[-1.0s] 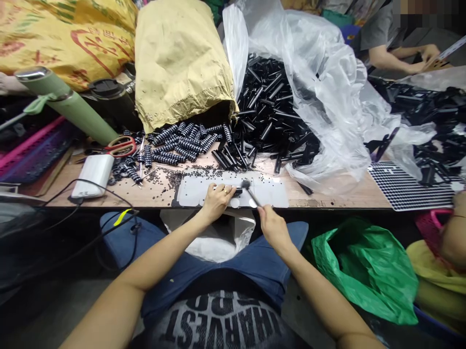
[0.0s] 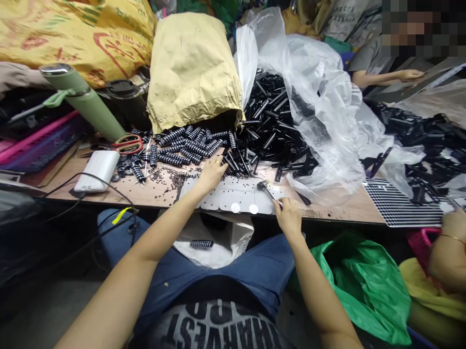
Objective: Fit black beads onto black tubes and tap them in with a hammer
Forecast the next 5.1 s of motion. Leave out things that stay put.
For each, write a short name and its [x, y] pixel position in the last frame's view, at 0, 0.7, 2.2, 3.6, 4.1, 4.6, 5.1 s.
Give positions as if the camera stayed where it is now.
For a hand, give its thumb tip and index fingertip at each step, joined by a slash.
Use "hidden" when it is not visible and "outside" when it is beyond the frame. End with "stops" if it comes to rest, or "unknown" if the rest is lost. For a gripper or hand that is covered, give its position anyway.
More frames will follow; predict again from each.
small hammer with black handle: [275, 199] [284, 211] [284, 211] [284, 211] [284, 211] [281, 209] [266, 214]
black beaded piece: hidden [222, 178] [224, 184] [232, 195] [242, 200] [244, 202] [231, 201]
black tube: hidden [229, 178] [253, 175] [236, 194] [245, 199] [249, 202] [231, 202]
left hand: [218, 170]/[227, 167] [234, 174]/[230, 176] [225, 177]/[225, 173] [238, 174]/[240, 181] [249, 191]/[249, 187] [242, 205]/[251, 199] [253, 218]/[253, 200]
right hand: [276, 200]/[279, 202] [221, 191]/[232, 162] [243, 186]/[263, 161] [228, 213]/[239, 175] [234, 212]/[246, 184] [281, 212]/[281, 215] [265, 224]/[260, 223]

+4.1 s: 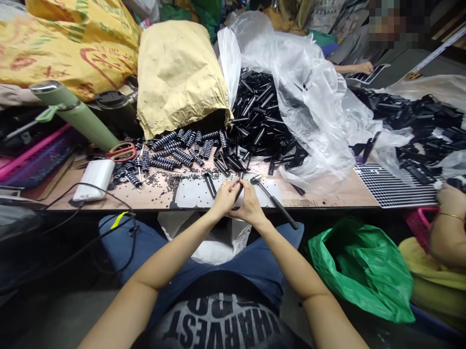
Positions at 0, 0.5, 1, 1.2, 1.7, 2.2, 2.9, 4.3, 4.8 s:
small hammer with black handle: [275, 201] [275, 200] [257, 204] [237, 210] [277, 193] [280, 200] stops
black beaded piece: [236, 195] [239, 197] [226, 198] hidden hidden hidden hidden hidden hidden
black tube: [239, 193] [243, 197] [226, 199] hidden hidden hidden hidden hidden hidden
black tube: [241, 176] [241, 176] [241, 176] [241, 176] [238, 171] [248, 198] [243, 189] [245, 190] [233, 185]
black beaded piece: hidden hidden hidden hidden hidden hidden hidden [200, 158] [225, 186]
left hand: [241, 185]/[242, 182] [237, 199]/[245, 194] [249, 211]/[248, 194] [246, 205]/[249, 192] [248, 182]/[241, 183] [241, 211]/[248, 204] [206, 160]/[211, 156] [211, 160]/[211, 156] [228, 169]/[233, 167]
right hand: [229, 207]/[238, 179] [275, 203]/[276, 207] [258, 215]/[254, 215] [243, 217]/[242, 221] [278, 194]/[281, 195] [261, 198]/[242, 206] [236, 203]/[250, 177] [237, 205]/[256, 176] [227, 209]/[236, 169]

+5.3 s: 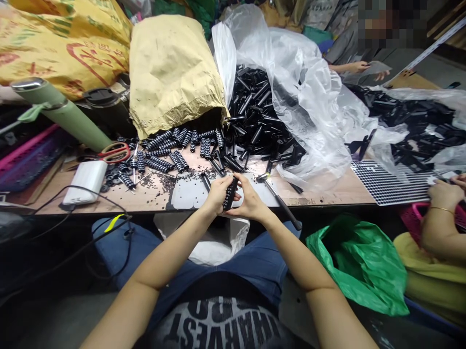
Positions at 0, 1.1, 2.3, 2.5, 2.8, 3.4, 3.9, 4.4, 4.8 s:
small hammer with black handle: [279, 200] [260, 201] [273, 198] stops
black tube: [206, 182] [206, 182] [209, 179] [221, 194] [229, 191] [228, 193] [214, 193] [219, 196] [227, 188]
black beaded piece: [178, 161] [178, 161] [178, 161] [178, 161] [177, 158] [195, 168] [214, 195] [218, 197] [225, 191]
left hand: [235, 175]/[238, 180] [238, 199]/[242, 188] [212, 184]/[215, 183] [222, 198]/[227, 191] [179, 170]/[185, 165] [202, 164]/[205, 161] [218, 176]/[225, 178] [223, 178]/[227, 184] [225, 195]/[230, 186]
right hand: [226, 211]/[233, 173] [263, 207]/[262, 215] [239, 199]/[240, 191] [230, 192]/[215, 193] [225, 203]/[239, 178] [226, 208]/[237, 179] [216, 217]/[221, 173] [218, 213]/[222, 177] [236, 199]/[242, 181]

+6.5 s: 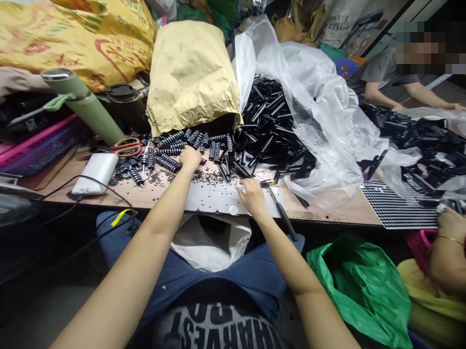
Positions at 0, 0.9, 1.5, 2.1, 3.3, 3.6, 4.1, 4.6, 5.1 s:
small hammer with black handle: [280, 207] [280, 207] [280, 207] [280, 207] [280, 208] [277, 203] [256, 209] [265, 202] [272, 200]
black beaded piece: [192, 157] [214, 190] [227, 199] [231, 202] [238, 196] [238, 195] [222, 201] hidden hidden
black tube: hidden [231, 188] [230, 197] [232, 198] [240, 196] [239, 195] [222, 202] hidden hidden
left hand: [200, 148]/[189, 150] [221, 175]/[223, 174] [232, 181]/[233, 178] [235, 182]/[237, 186] [234, 201]/[240, 194] [231, 199]/[238, 193] [246, 213]/[243, 194] [223, 217]/[227, 218] [227, 171]/[225, 177]
right hand: [237, 187]/[238, 187] [223, 205]/[233, 167] [221, 221]/[232, 176] [221, 221]/[235, 180] [263, 203]/[272, 196] [275, 206]/[273, 209] [256, 217]/[251, 218] [268, 207]/[267, 212] [261, 202]/[268, 196]

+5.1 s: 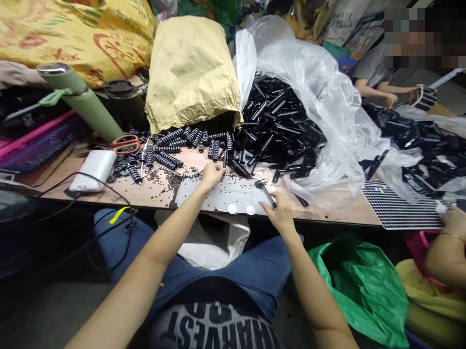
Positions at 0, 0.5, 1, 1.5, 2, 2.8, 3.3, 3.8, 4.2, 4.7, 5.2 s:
small hammer with black handle: [272, 199] [277, 206] [277, 206] [277, 206] [277, 206] [277, 205] [261, 207] [234, 215] [274, 201] [280, 199] [284, 203]
black tube: [223, 172] [241, 190] [237, 199] [238, 195] [230, 197] [239, 194] [239, 192] [226, 203] [214, 214] hidden hidden
black beaded piece: hidden hidden [202, 151] [219, 182] [227, 198] [235, 194] [235, 191] [224, 203] [213, 213] hidden hidden
black beaded piece: hidden hidden [215, 151] [215, 151] [215, 151] [215, 151] [215, 151] [215, 151] [215, 151] [215, 151] [218, 176]
left hand: [226, 168]/[224, 175] [225, 180]/[226, 174] [211, 149]/[206, 149] [223, 169]/[227, 165] [233, 173]/[233, 185] [232, 198]/[239, 192] [230, 197]/[237, 190] [245, 209]/[243, 191] [219, 220]/[221, 216] [216, 149]/[214, 143] [227, 168]/[225, 169]
right hand: [261, 200]/[267, 194] [239, 187]/[240, 183] [228, 207]/[244, 186] [230, 213]/[242, 177] [225, 215]/[232, 176] [256, 204]/[268, 192] [265, 216]/[263, 222] [241, 222]/[239, 223] [277, 208]/[278, 212] [262, 188]/[264, 185] [254, 177]/[253, 184]

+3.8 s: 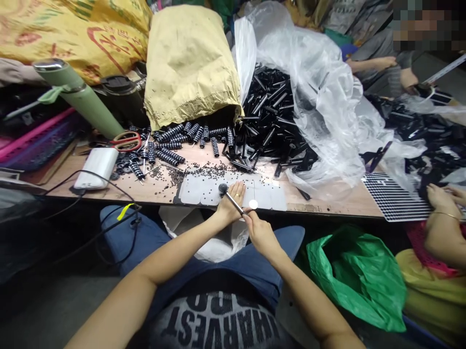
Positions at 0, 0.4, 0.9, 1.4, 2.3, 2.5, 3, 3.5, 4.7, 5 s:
small hammer with black handle: [237, 207] [276, 193] [283, 191] [287, 195] [287, 195] [287, 195] [287, 195] [287, 195] [257, 192] [278, 192]
black tube: [229, 197] [218, 208] hidden hidden hidden hidden hidden hidden hidden hidden
black beaded piece: [227, 196] [217, 207] hidden hidden hidden hidden hidden hidden hidden hidden
black beaded piece: [215, 147] [215, 147] [217, 145] [220, 170] [236, 188] [237, 192] [239, 199] [244, 190] [236, 191] [213, 224]
black tube: hidden hidden hidden [256, 166] [250, 193] [242, 195] [241, 198] [246, 188] [239, 191] [214, 224]
left hand: [248, 202]/[245, 184] [222, 213]/[224, 209] [217, 143]/[215, 137] [229, 162]/[227, 163] [239, 176]/[243, 172] [240, 175]/[244, 176] [247, 177]/[247, 183] [238, 193]/[244, 185] [232, 196]/[240, 189] [208, 225]/[214, 221]
right hand: [245, 214]/[242, 216] [279, 200]/[281, 204] [265, 180]/[266, 178] [256, 170]/[256, 177] [241, 207]/[256, 173] [236, 212]/[247, 171] [235, 214]/[243, 173] [246, 198]/[254, 177] [261, 199]/[261, 204] [268, 183]/[268, 181]

